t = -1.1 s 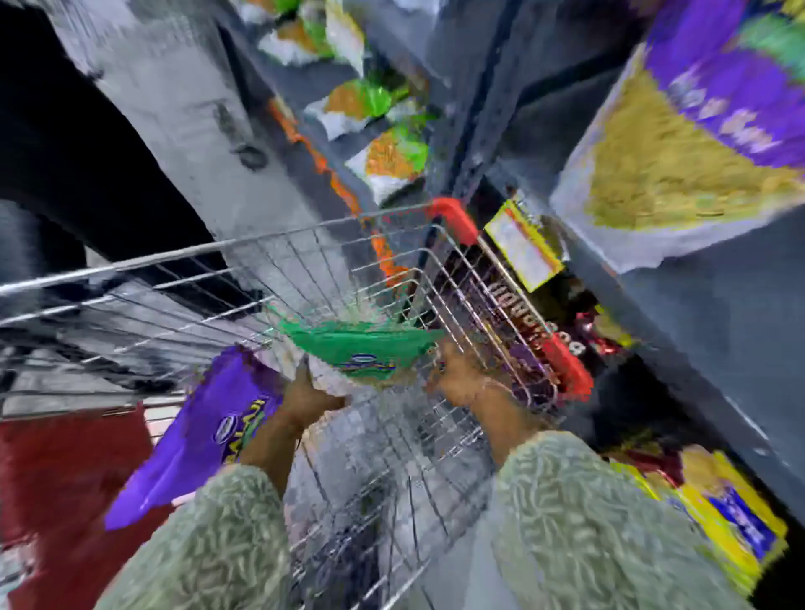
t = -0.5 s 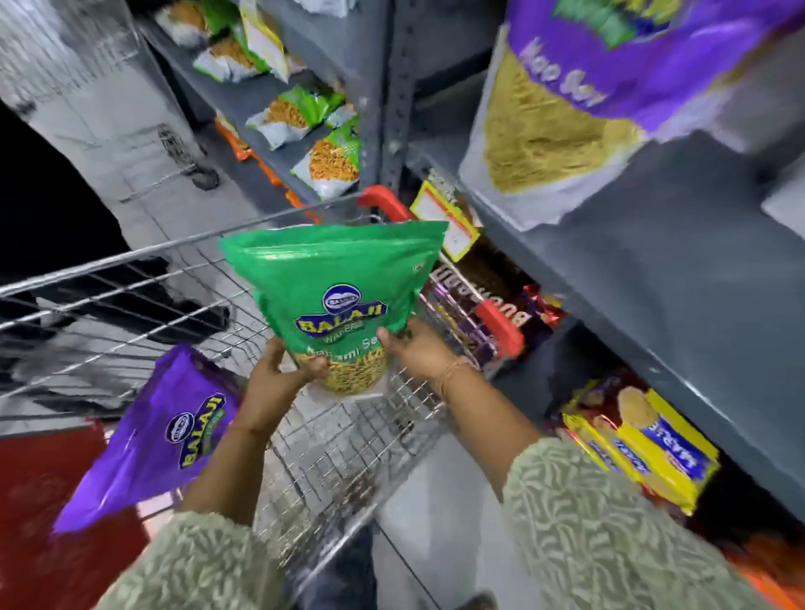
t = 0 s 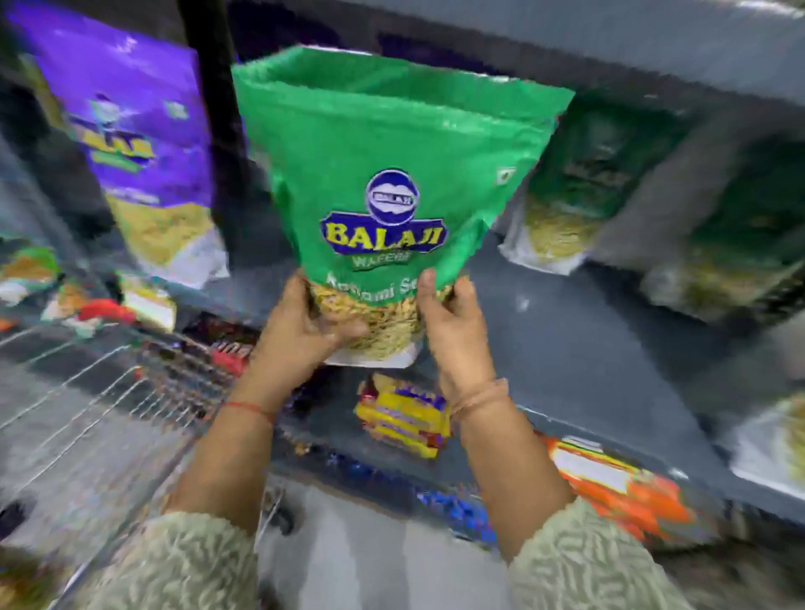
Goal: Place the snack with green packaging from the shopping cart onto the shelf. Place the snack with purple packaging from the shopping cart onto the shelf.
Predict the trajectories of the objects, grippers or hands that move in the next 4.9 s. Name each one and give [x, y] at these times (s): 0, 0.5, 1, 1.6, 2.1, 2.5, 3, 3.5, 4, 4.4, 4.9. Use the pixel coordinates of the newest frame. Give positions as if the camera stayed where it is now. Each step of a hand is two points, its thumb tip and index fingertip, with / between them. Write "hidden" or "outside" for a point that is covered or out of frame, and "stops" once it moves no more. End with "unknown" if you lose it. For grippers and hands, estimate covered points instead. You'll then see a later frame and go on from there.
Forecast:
green Balaji Ratlami Sev pouch: [387, 214] [645, 276] [636, 275] hidden hidden hidden [616, 271] stops
purple Balaji Aloo Sev pouch: hidden hidden hidden outside outside outside [197, 219] [375, 187] [378, 203] [360, 216] [351, 215]
left hand: [379, 326]/[344, 274] [594, 352]/[569, 306] [550, 381]/[520, 317] [78, 561]/[61, 569] outside outside [199, 351]/[196, 309] [350, 266]/[357, 233] [334, 316]/[333, 277] [316, 335]/[320, 296] [321, 351]/[311, 341]
right hand: [416, 272]/[416, 271] [649, 317]/[646, 312] [573, 377]/[622, 357] [77, 473]/[92, 394] outside [10, 485]/[15, 455] [274, 301]/[277, 282] [393, 248]/[404, 232] [374, 318]/[402, 295] [363, 348]/[390, 321] [407, 386]/[458, 353]

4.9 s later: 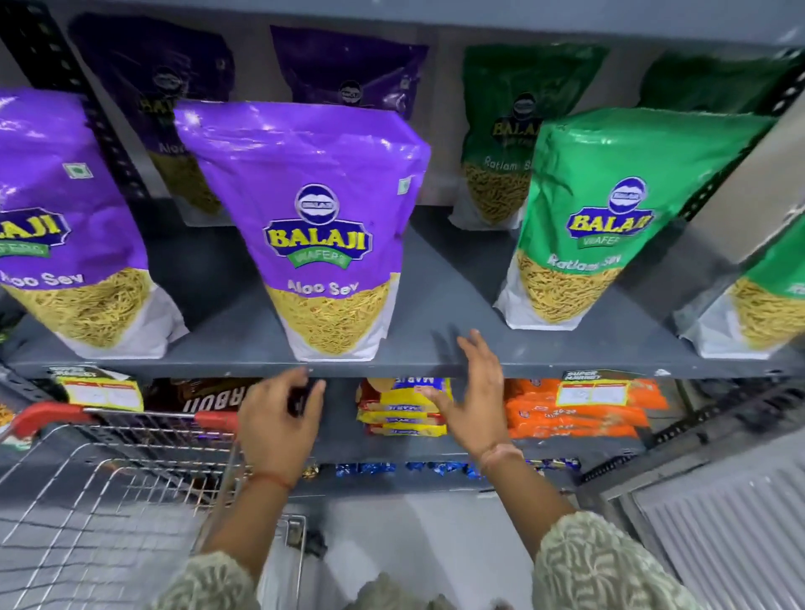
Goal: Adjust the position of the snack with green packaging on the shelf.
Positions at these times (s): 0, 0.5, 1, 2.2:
green Balaji Ratlami Sev pouch: [604, 220] [589, 220] [579, 248] [519, 247]
green Balaji Ratlami Sev pouch: [761, 299] [761, 299] [761, 299] [764, 250]
left hand: [324, 379]/[307, 373] [526, 330]/[483, 280] [521, 363]/[490, 319] [735, 363]/[679, 306]
right hand: [419, 383]/[454, 335] [568, 334]/[587, 282] [574, 358]/[580, 328] [754, 361]/[798, 310]

